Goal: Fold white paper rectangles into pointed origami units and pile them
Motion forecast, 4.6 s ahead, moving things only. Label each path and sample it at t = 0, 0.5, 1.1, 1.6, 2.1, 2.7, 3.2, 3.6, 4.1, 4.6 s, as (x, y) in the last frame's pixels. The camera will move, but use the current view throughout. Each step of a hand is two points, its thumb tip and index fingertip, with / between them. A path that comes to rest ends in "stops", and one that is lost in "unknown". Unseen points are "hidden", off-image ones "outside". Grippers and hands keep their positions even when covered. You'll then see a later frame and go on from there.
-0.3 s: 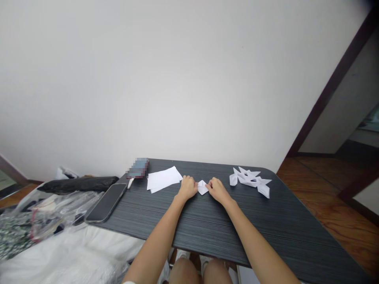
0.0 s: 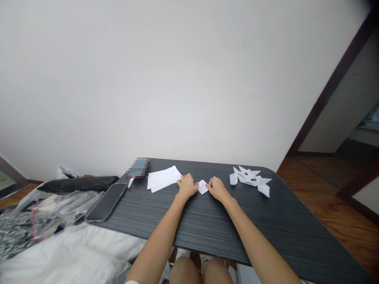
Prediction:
left hand: (197, 183)/(194, 181) (199, 186)/(203, 189) (193, 186)/(201, 187) (195, 184)/(197, 185) (197, 185)/(198, 183) (199, 180)/(198, 181) (199, 179)/(199, 180) (199, 179)/(199, 181) (199, 179)/(199, 180) (201, 182)/(203, 183)
right hand: (207, 184)/(209, 187) (207, 184)/(204, 186) (209, 187)/(206, 191) (213, 190)/(208, 191) (208, 185)/(207, 186) (210, 183)/(210, 182) stops

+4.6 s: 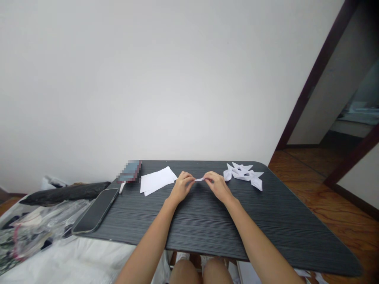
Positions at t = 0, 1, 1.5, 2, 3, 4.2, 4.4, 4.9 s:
left hand: (195, 181)/(197, 182) (194, 183)/(193, 184) (193, 187)/(198, 189) (196, 185)/(196, 187) (198, 180)/(199, 182) (195, 177)/(195, 171) (195, 176)/(196, 172) (193, 172)/(199, 178)
right hand: (205, 180)/(202, 181) (202, 182)/(202, 185) (205, 184)/(201, 183) (209, 184)/(203, 183) (199, 180)/(197, 178) (200, 176)/(195, 173) stops

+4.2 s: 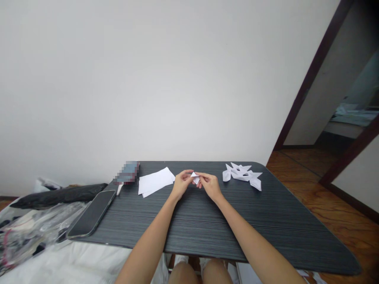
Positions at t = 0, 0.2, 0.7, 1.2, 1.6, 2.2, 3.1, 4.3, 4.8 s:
white origami paper boat: (195, 177) (196, 177) (195, 178) (199, 181) (197, 181) (196, 180) (193, 183) (198, 185) (199, 183)
left hand: (195, 177)/(194, 172) (194, 177)/(195, 173) (192, 173)/(198, 179) (198, 177)/(203, 182) (198, 181)/(199, 178) (195, 179)/(198, 175) (194, 177)/(197, 179) (201, 186)/(202, 187) (203, 187)/(203, 187)
right hand: (200, 177)/(194, 173) (201, 177)/(195, 173) (200, 179)/(194, 175) (200, 180)/(196, 179) (199, 180)/(195, 181) (199, 179)/(194, 176) (198, 182)/(191, 179) (197, 180)/(196, 181) (199, 178)/(198, 181)

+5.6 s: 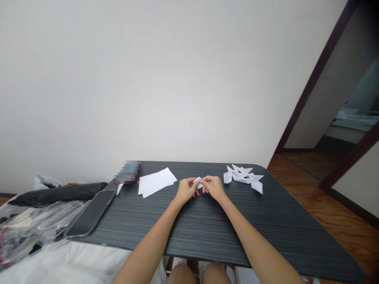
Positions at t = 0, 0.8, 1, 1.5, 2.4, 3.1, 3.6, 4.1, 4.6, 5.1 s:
left hand: (200, 181)/(202, 181) (197, 180)/(199, 183) (198, 181)/(201, 185) (198, 181)/(202, 180) (197, 182)/(200, 175) (191, 179)/(198, 178) (198, 188)/(200, 180) (196, 188)/(199, 183) (197, 186)/(197, 183) (197, 185)/(197, 183)
right hand: (199, 180)/(199, 183) (198, 182)/(195, 181) (199, 183)/(196, 183) (199, 183)/(196, 183) (200, 184)/(196, 182) (200, 189)/(197, 185) (202, 186)/(199, 185) (202, 186)/(200, 186) (201, 186)/(201, 185) (201, 183)/(200, 184)

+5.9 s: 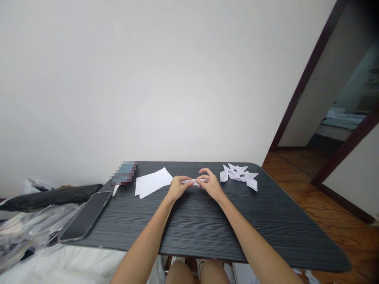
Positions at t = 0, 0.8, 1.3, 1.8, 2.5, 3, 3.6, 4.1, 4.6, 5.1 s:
white origami paper boat: (194, 182) (195, 183) (195, 181) (196, 181) (236, 169) (238, 178) (244, 185) stops
white rectangular paper sheet: (153, 181) (153, 181) (153, 181) (153, 181) (153, 181) (154, 181) (155, 180) (155, 180) (164, 171) (195, 177)
left hand: (193, 182)/(194, 182) (196, 186)/(197, 185) (187, 175)/(189, 180) (189, 180)/(193, 182) (172, 180)/(164, 171) (168, 180)/(165, 179) (170, 180)/(163, 179) (162, 179)/(161, 180) (167, 170)/(169, 170) unknown
right hand: (196, 181)/(198, 177) (196, 185)/(196, 184) (201, 179)/(197, 183) (200, 183)/(194, 182) (242, 170)/(241, 165) (254, 175)/(257, 163) (255, 175)/(259, 162) (252, 174)/(255, 162) (239, 171)/(240, 161) (199, 178)/(198, 186)

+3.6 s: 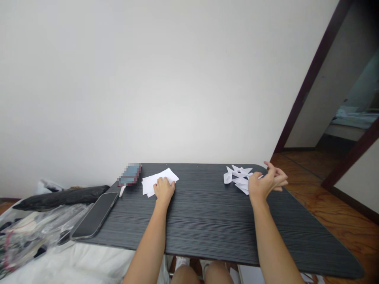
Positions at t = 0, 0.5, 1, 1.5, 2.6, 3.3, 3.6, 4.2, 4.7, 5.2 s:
white rectangular paper sheet: (160, 181) (160, 181) (169, 173) (199, 179) (199, 183) (203, 184) (203, 180) (203, 180) (197, 181) (201, 184)
left hand: (174, 181)/(167, 181) (167, 181)/(166, 181) (172, 172)/(174, 172) unknown
right hand: (260, 176)/(264, 163) (257, 176)/(260, 163) (244, 173)/(244, 162) (203, 180)/(203, 187) (206, 183)/(202, 180) (213, 179)/(205, 175) (214, 180)/(205, 173) (209, 178)/(206, 174) (209, 187)/(198, 174) (206, 178)/(203, 174)

